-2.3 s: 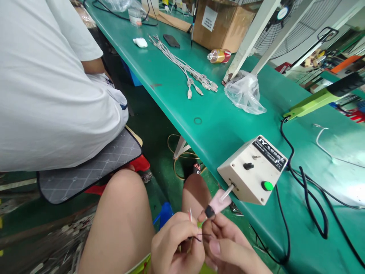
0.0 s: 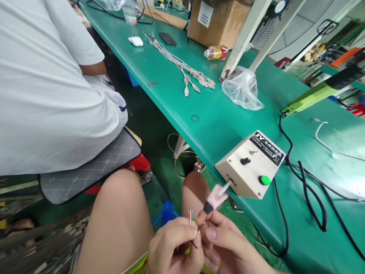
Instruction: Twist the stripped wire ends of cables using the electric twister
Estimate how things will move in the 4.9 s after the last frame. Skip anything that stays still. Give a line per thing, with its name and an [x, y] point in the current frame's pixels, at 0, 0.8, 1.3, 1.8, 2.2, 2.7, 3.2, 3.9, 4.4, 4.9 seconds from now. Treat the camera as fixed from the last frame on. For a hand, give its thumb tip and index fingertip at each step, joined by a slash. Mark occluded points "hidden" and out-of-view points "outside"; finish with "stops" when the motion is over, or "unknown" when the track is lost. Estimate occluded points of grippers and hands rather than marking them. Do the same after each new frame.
grey cable with stripped wires: [192, 231] [155, 253] hidden hidden hidden hidden hidden hidden hidden hidden
grey cable with stripped wires: hidden hidden hidden [167, 265] [180, 223] [188, 272] [188, 249] [189, 261] [187, 253] [186, 248]
left hand: [189, 231]/[195, 233] [143, 187]/[160, 169] unknown
right hand: [207, 231]/[199, 224] outside outside [182, 261]/[177, 272] [197, 247]/[189, 257] [199, 261]/[196, 259] outside/[189, 251] [208, 252]/[197, 255] [192, 266]/[190, 265] [189, 256]/[184, 249]

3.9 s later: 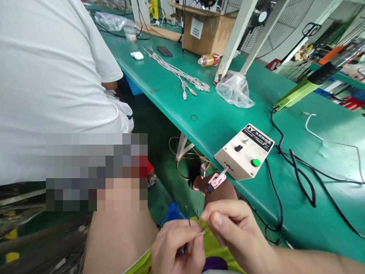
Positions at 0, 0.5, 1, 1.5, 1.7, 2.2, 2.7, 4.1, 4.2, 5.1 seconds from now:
grey cable with stripped wires: [196, 228] [194, 223] [193, 220] [189, 208] [191, 205] [195, 203] [198, 204] [203, 218] [202, 219] [190, 205]
left hand: [195, 230]/[197, 231] [195, 224]/[197, 231] [192, 220]/[194, 225] [188, 204]/[187, 208] [192, 201]/[191, 204] [195, 200]/[197, 199] [196, 200]/[200, 201] [204, 226]/[207, 231] [200, 222]/[206, 226] [191, 204]/[195, 204]
right hand: [210, 213]/[201, 219] [198, 227]/[196, 228] [195, 222]/[191, 220] [222, 171]/[205, 180] [223, 169]/[206, 172] [222, 168]/[210, 173] [222, 186]/[208, 191] [204, 201]/[203, 208] [206, 194]/[207, 202] [218, 172]/[204, 173]

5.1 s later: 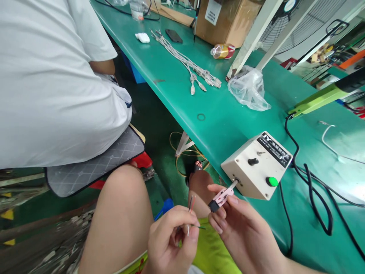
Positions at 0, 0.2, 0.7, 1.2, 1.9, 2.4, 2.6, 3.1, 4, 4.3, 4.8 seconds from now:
grey cable with stripped wires: [190, 224] [189, 225] [191, 223] [191, 220] [199, 217] [199, 220] [197, 224] [198, 237] [197, 230] [194, 221] [195, 215]
left hand: [192, 223]/[197, 224] [192, 222]/[194, 223] [192, 228]/[198, 225] [192, 218]/[195, 218] [200, 213]/[203, 215] [199, 217]/[204, 218] [196, 222]/[200, 222] [193, 231]/[203, 235] [195, 229]/[204, 233] [188, 218]/[201, 218] [193, 215]/[202, 213]
right hand: [227, 189]/[209, 186] [231, 185]/[209, 183] [232, 185]/[210, 184] [232, 187]/[212, 184] [231, 189]/[212, 184] [225, 214]/[204, 198] [217, 216]/[204, 206] [210, 226]/[206, 229] [229, 197]/[219, 203] [235, 192]/[211, 186] [233, 188]/[212, 186]

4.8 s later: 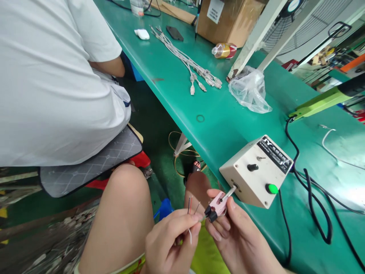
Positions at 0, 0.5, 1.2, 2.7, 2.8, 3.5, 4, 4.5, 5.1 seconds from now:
grey cable with stripped wires: [191, 222] [196, 221] [192, 239] [189, 221] [190, 219] [198, 221] [197, 219] [192, 229] [191, 241]
left hand: [189, 221]/[198, 220] [195, 219]/[204, 220] [185, 234]/[195, 240] [187, 220]/[193, 223] [188, 220]/[194, 223] [198, 219]/[202, 225] [196, 218]/[203, 224] [186, 230]/[195, 233] [186, 243]/[195, 243]
right hand: [231, 196]/[210, 192] [231, 197]/[208, 188] [209, 232]/[200, 229] [230, 185]/[210, 181] [234, 186]/[209, 183] [228, 197]/[209, 193] [224, 218]/[208, 205] [214, 228]/[199, 219] [199, 242]/[197, 246]

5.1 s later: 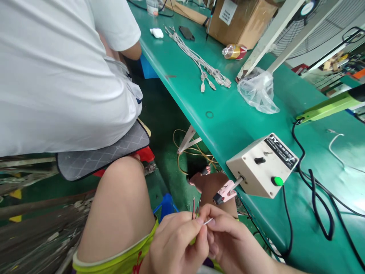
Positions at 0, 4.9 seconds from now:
left hand: [195, 222]/[203, 222] [191, 192]/[189, 175]

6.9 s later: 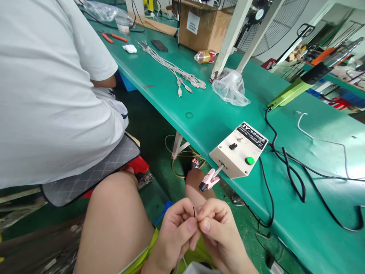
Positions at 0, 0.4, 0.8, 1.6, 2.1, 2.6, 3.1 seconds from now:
grey cable with stripped wires: [195, 215] [193, 217] [193, 222] [194, 206] [192, 203] [191, 198] [192, 197]
left hand: [190, 218]/[191, 224] [190, 219]/[190, 221] [192, 221]/[193, 221] [190, 209]/[192, 210] [186, 203]/[188, 206] [186, 199]/[188, 203] [189, 197]/[190, 203]
right hand: [202, 221]/[201, 219] [196, 224]/[196, 205] [198, 212]/[189, 213] [194, 207]/[191, 206] [207, 194]/[200, 202] [219, 177]/[204, 172] [216, 175]/[203, 173]

